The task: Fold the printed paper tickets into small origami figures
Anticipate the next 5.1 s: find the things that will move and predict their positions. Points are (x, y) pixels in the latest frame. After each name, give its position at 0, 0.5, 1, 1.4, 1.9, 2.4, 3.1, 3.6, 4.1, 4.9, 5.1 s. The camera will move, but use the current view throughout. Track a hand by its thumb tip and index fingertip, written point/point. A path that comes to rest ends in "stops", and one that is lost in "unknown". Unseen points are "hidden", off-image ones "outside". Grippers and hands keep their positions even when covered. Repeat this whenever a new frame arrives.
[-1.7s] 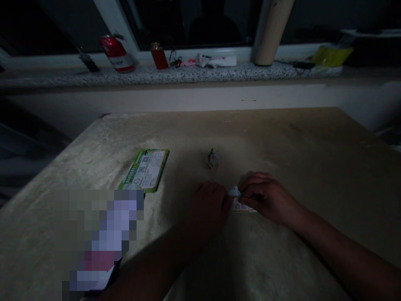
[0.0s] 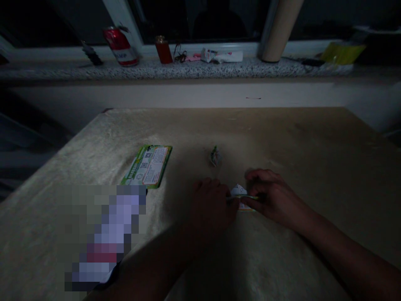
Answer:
triangular folded green-and-white paper ticket: (241, 197) (240, 198) (240, 198) (240, 198) (240, 200) (238, 192) (234, 187) (237, 188) (239, 188) stops
left hand: (238, 199)/(229, 201) (236, 198)/(229, 200) (236, 198)/(228, 201) (226, 198)/(220, 201) (217, 196)/(213, 200) (235, 195)/(226, 187) (229, 191)/(227, 184) (233, 193)/(230, 187) (240, 195)/(229, 182) (237, 191)/(217, 184) (234, 190)/(214, 183)
right hand: (244, 199)/(251, 201) (245, 197)/(250, 200) (245, 199)/(252, 200) (255, 198)/(262, 201) (258, 197)/(263, 199) (253, 197)/(255, 190) (238, 193)/(235, 182) (238, 195)/(241, 189) (242, 196)/(246, 180) (246, 193)/(258, 182) (250, 192)/(265, 182)

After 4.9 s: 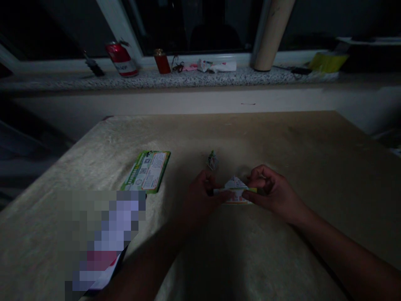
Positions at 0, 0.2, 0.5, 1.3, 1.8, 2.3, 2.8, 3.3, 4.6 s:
triangular folded green-and-white paper ticket: (236, 191) (238, 191) (240, 187) (245, 183) (244, 176) (244, 178) (241, 180) (250, 186) (250, 187)
left hand: (234, 194)/(215, 188) (230, 194)/(212, 187) (224, 188)/(213, 179) (229, 197)/(235, 197) (231, 195)/(233, 193) (231, 194)/(230, 193) (224, 191)/(203, 197) (236, 198)/(209, 204) (234, 200)/(216, 200)
right hand: (242, 196)/(254, 185) (246, 195)/(260, 185) (253, 189)/(255, 175) (258, 186)/(248, 183) (244, 192)/(242, 187) (242, 194)/(239, 192) (245, 196)/(251, 171) (237, 200)/(239, 203) (240, 203)/(243, 209)

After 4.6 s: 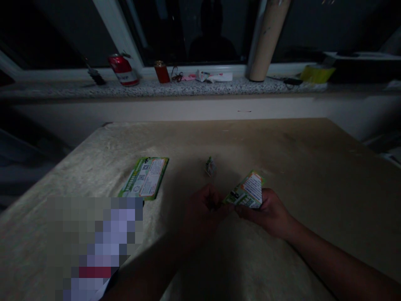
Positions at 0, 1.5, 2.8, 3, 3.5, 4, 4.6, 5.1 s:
triangular folded green-and-white paper ticket: (247, 192) (231, 217) (230, 221) (229, 222) (228, 223) (228, 224) (236, 223) (237, 222)
left hand: (231, 205)/(214, 206) (232, 204)/(227, 209) (230, 202)/(228, 211) (230, 202)/(228, 211) (230, 201)/(226, 212) (229, 202)/(226, 212) (234, 205)/(234, 212) (236, 207)/(230, 217)
right hand: (237, 209)/(240, 214) (236, 204)/(241, 212) (234, 205)/(233, 208) (234, 206)/(232, 207) (234, 208)/(230, 210) (234, 208)/(231, 210) (236, 205)/(235, 208) (238, 205)/(241, 211)

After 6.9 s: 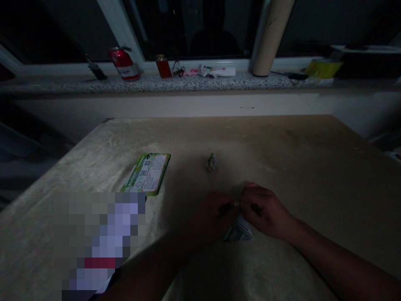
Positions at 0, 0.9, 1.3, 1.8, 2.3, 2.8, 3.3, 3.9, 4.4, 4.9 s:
triangular folded green-and-white paper ticket: (238, 227) (240, 225) (238, 221) (239, 220) (234, 214) (234, 212) (234, 210) (233, 211) (231, 211) (230, 214)
left hand: (240, 208)/(229, 219) (240, 206)/(234, 214) (237, 203)/(231, 211) (236, 204)/(231, 211) (226, 195)/(224, 193) (233, 223)/(235, 198) (229, 216)/(234, 199) (227, 214)/(232, 200) (213, 202)/(224, 192) (217, 201)/(221, 195)
right hand: (239, 204)/(250, 216) (240, 204)/(252, 220) (240, 203)/(245, 213) (242, 197)/(251, 212) (238, 199)/(237, 201) (239, 203)/(237, 201) (235, 221)/(231, 200) (233, 225)/(229, 200) (234, 226)/(227, 198) (238, 225)/(228, 202)

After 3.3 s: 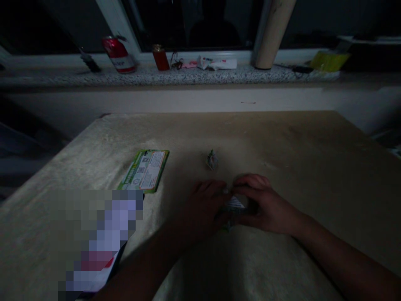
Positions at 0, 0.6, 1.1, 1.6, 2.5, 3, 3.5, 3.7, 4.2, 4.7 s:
triangular folded green-and-white paper ticket: (234, 207) (233, 208) (231, 208) (230, 212) (229, 212) (231, 214) (246, 231) (246, 231) (241, 218) (232, 199)
left hand: (229, 213)/(234, 196) (227, 211)/(232, 197) (213, 199)/(224, 188) (216, 198)/(221, 192) (214, 195)/(222, 188) (218, 198)/(231, 185) (218, 195)/(220, 198) (227, 217)/(228, 207) (224, 207)/(222, 209) (217, 199)/(216, 202)
right hand: (235, 219)/(231, 197) (233, 222)/(229, 197) (234, 224)/(228, 195) (238, 222)/(228, 199) (238, 215)/(236, 216) (242, 212)/(241, 216) (251, 188)/(248, 188) (253, 186)/(251, 187) (249, 188)/(247, 189) (240, 215)/(238, 203)

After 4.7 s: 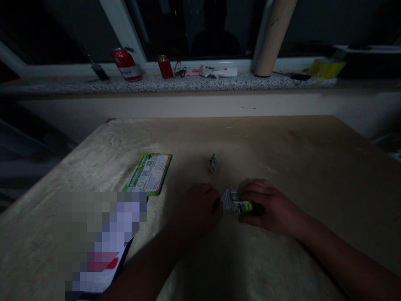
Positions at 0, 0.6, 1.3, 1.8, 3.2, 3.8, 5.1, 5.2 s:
triangular folded green-and-white paper ticket: (234, 202) (233, 203) (233, 205) (233, 200) (231, 198) (231, 198) (233, 194) (233, 194)
left hand: (219, 203)/(218, 205) (228, 214)/(227, 206) (229, 216)/(234, 210) (229, 213)/(233, 213) (222, 203)/(223, 201) (223, 204)/(221, 204) (226, 197)/(224, 201) (225, 197)/(222, 201)
right hand: (241, 219)/(240, 206) (240, 215)/(236, 209) (239, 219)/(236, 213) (240, 215)/(234, 211) (243, 204)/(241, 206) (236, 204)/(242, 209) (241, 197)/(245, 202) (241, 196)/(244, 202)

